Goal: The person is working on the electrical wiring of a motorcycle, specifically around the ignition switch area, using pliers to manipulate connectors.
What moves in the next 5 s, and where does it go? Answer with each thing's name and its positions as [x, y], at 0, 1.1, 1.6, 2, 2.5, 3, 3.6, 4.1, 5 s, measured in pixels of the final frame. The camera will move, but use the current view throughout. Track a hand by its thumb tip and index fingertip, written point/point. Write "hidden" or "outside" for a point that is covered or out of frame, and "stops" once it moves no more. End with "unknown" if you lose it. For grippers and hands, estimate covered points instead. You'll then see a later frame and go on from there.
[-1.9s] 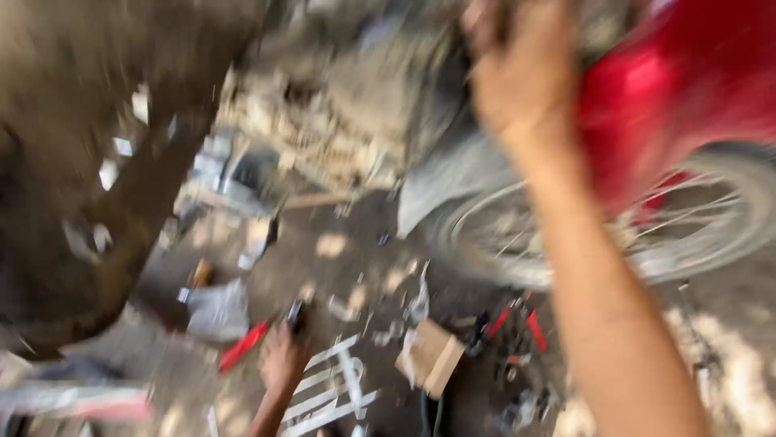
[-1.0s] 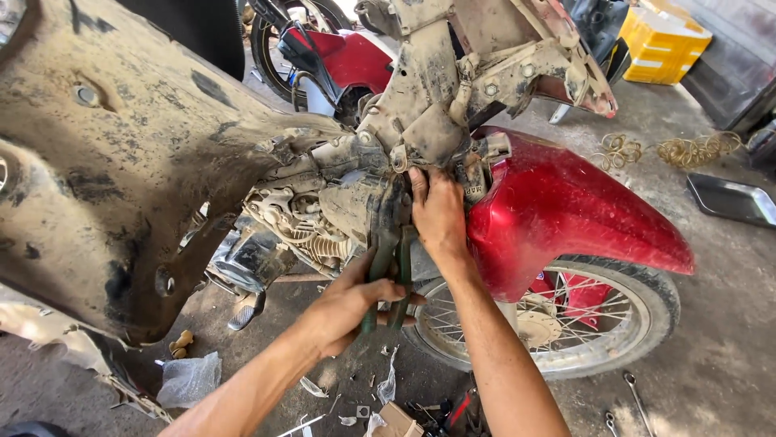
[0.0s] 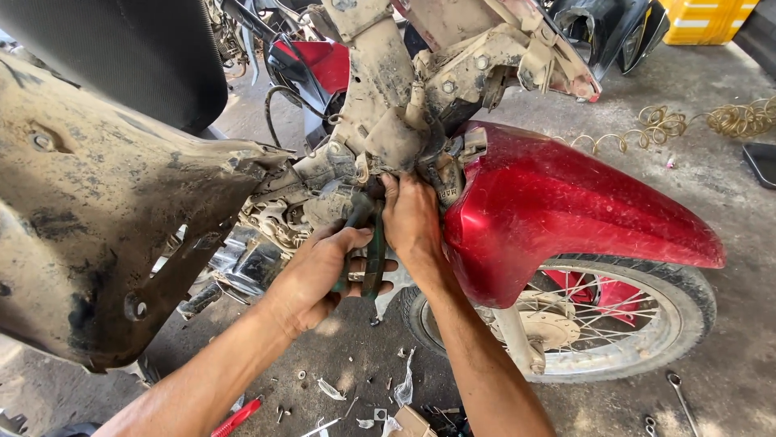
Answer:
right hand: [386, 175]/[389, 179] [387, 190]/[395, 181] [375, 188]/[392, 188] [372, 179]/[381, 178] [365, 187]/[376, 185] [346, 178]/[360, 204] [374, 203]/[378, 207] [397, 212]/[405, 203] [383, 197]/[389, 203]

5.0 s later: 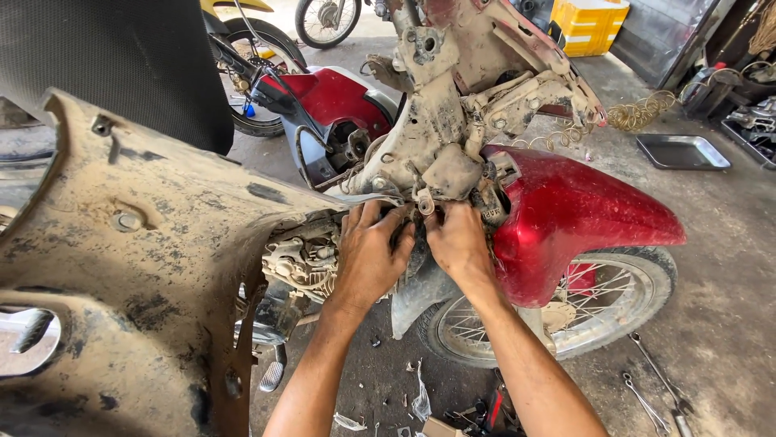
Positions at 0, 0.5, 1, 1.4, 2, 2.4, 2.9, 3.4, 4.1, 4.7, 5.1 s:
left hand: [410, 231]/[407, 212] [411, 232]/[414, 210] [410, 232]/[410, 211] [410, 233]/[407, 214] [408, 234]/[405, 212] [408, 234]/[406, 213] [407, 233]/[406, 211] [407, 232]/[412, 211] [417, 227]/[415, 214] [423, 229]/[422, 223] [426, 225]/[429, 222]
right hand: [426, 226]/[427, 230] [422, 228]/[425, 233] [433, 224]/[436, 234] [424, 218]/[426, 223] [433, 220]/[438, 223] [432, 208]/[433, 228] [434, 217]/[436, 229] [427, 226]/[433, 227] [428, 221]/[434, 210] [428, 232]/[428, 209] [425, 232]/[430, 206]

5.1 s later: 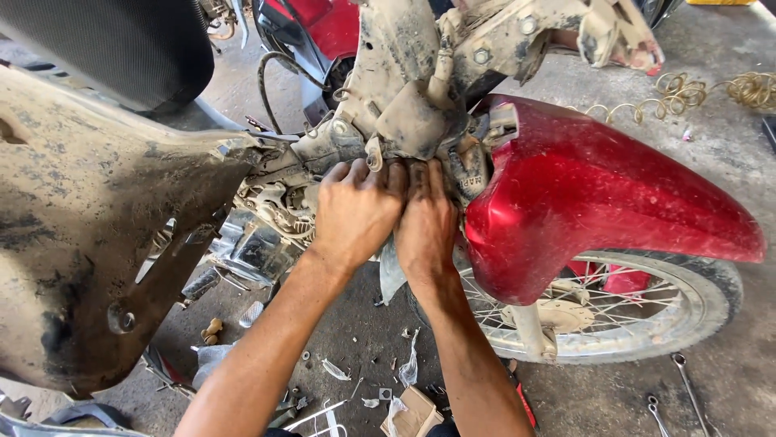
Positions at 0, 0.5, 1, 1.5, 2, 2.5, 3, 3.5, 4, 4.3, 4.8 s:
left hand: [387, 183]/[392, 180] [380, 182]/[381, 188] [376, 204]/[382, 188] [330, 185]/[341, 169] [329, 174]/[337, 185] [324, 181]/[339, 172] [324, 180]/[338, 170] [328, 179]/[341, 167] [339, 182]/[350, 169] [360, 191]/[379, 181] [389, 175]/[391, 178]
right hand: [406, 193]/[415, 163] [402, 165]/[405, 158] [396, 159]/[403, 155] [395, 169]/[410, 182] [406, 167]/[406, 179] [389, 169]/[403, 172] [408, 189]/[430, 198] [406, 182]/[417, 185] [393, 182]/[398, 174] [395, 181]/[397, 170] [399, 173]/[393, 168]

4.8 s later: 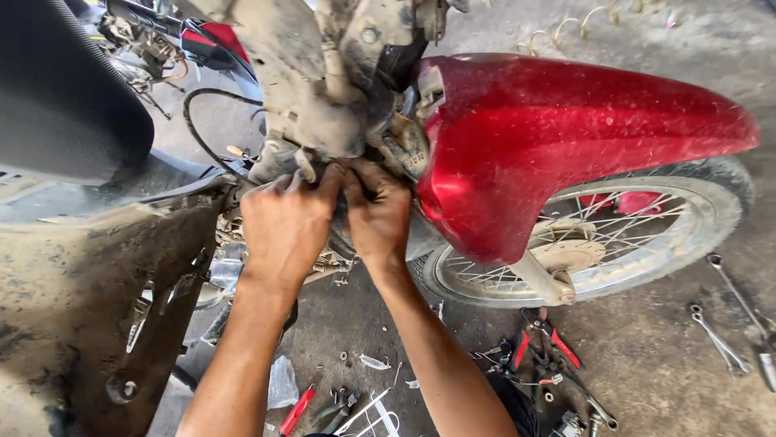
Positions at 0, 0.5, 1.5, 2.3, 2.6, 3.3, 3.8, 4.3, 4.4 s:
left hand: [333, 175]/[337, 178] [341, 170]/[343, 169] [322, 176]/[315, 200] [327, 193]/[326, 199] [326, 193]/[324, 191] [319, 199]/[315, 180] [307, 197]/[305, 184] [297, 199]/[293, 183] [298, 198]/[295, 182]
right hand: [345, 170]/[338, 167] [359, 169]/[350, 162] [337, 165]/[338, 159] [346, 162]/[351, 163] [343, 183]/[341, 171] [342, 192]/[334, 167] [315, 178]/[329, 170] [369, 179]/[370, 180] [358, 181]/[358, 176]

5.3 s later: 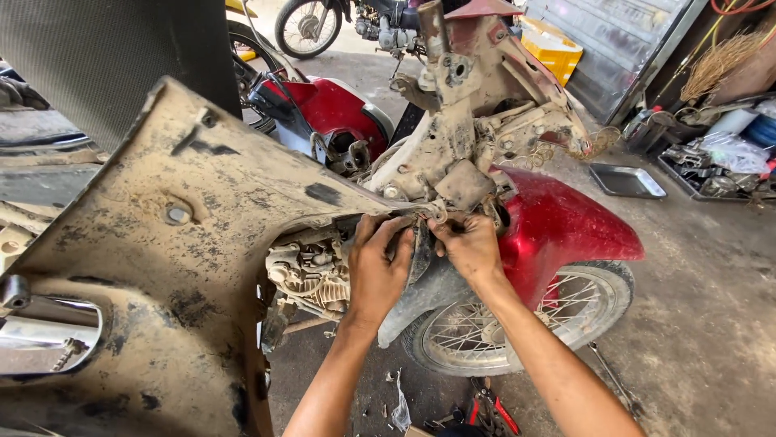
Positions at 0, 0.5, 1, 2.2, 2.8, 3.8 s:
left hand: [409, 235]/[409, 224] [417, 235]/[413, 228] [415, 241]/[412, 227] [416, 243]/[414, 227] stops
right hand: [427, 219]/[428, 229] [433, 219]/[433, 227] [434, 230]/[429, 234] [446, 226]/[438, 244] [431, 220]/[435, 227] [433, 235]/[435, 233]

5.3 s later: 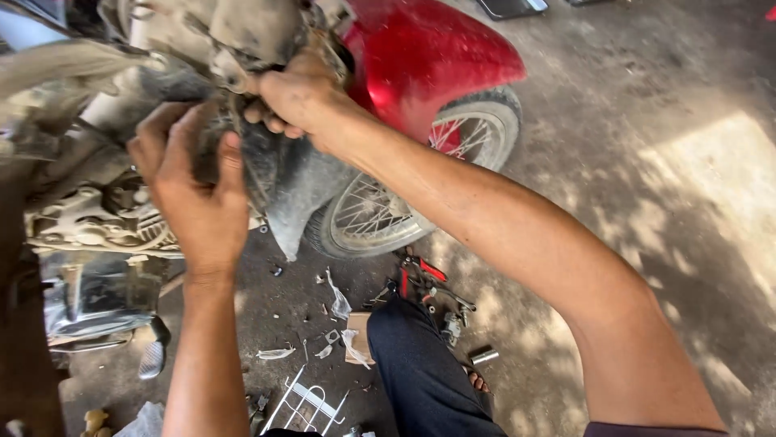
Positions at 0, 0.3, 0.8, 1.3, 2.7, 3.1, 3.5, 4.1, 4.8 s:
left hand: [237, 132]/[214, 106] [241, 133]/[217, 106] [246, 132]/[223, 104] [268, 132]/[237, 103] [264, 164]/[220, 115] [251, 113]/[227, 101] [235, 107]/[219, 100] [220, 91]/[226, 116] [242, 102]/[217, 93]
right hand: [243, 84]/[248, 100] [234, 90]/[247, 100] [246, 93]/[242, 103] [264, 95]/[260, 96] [279, 117]/[283, 95] [254, 101]/[255, 96] [255, 90]/[263, 99] [271, 103]/[269, 104] [276, 109]/[277, 103]

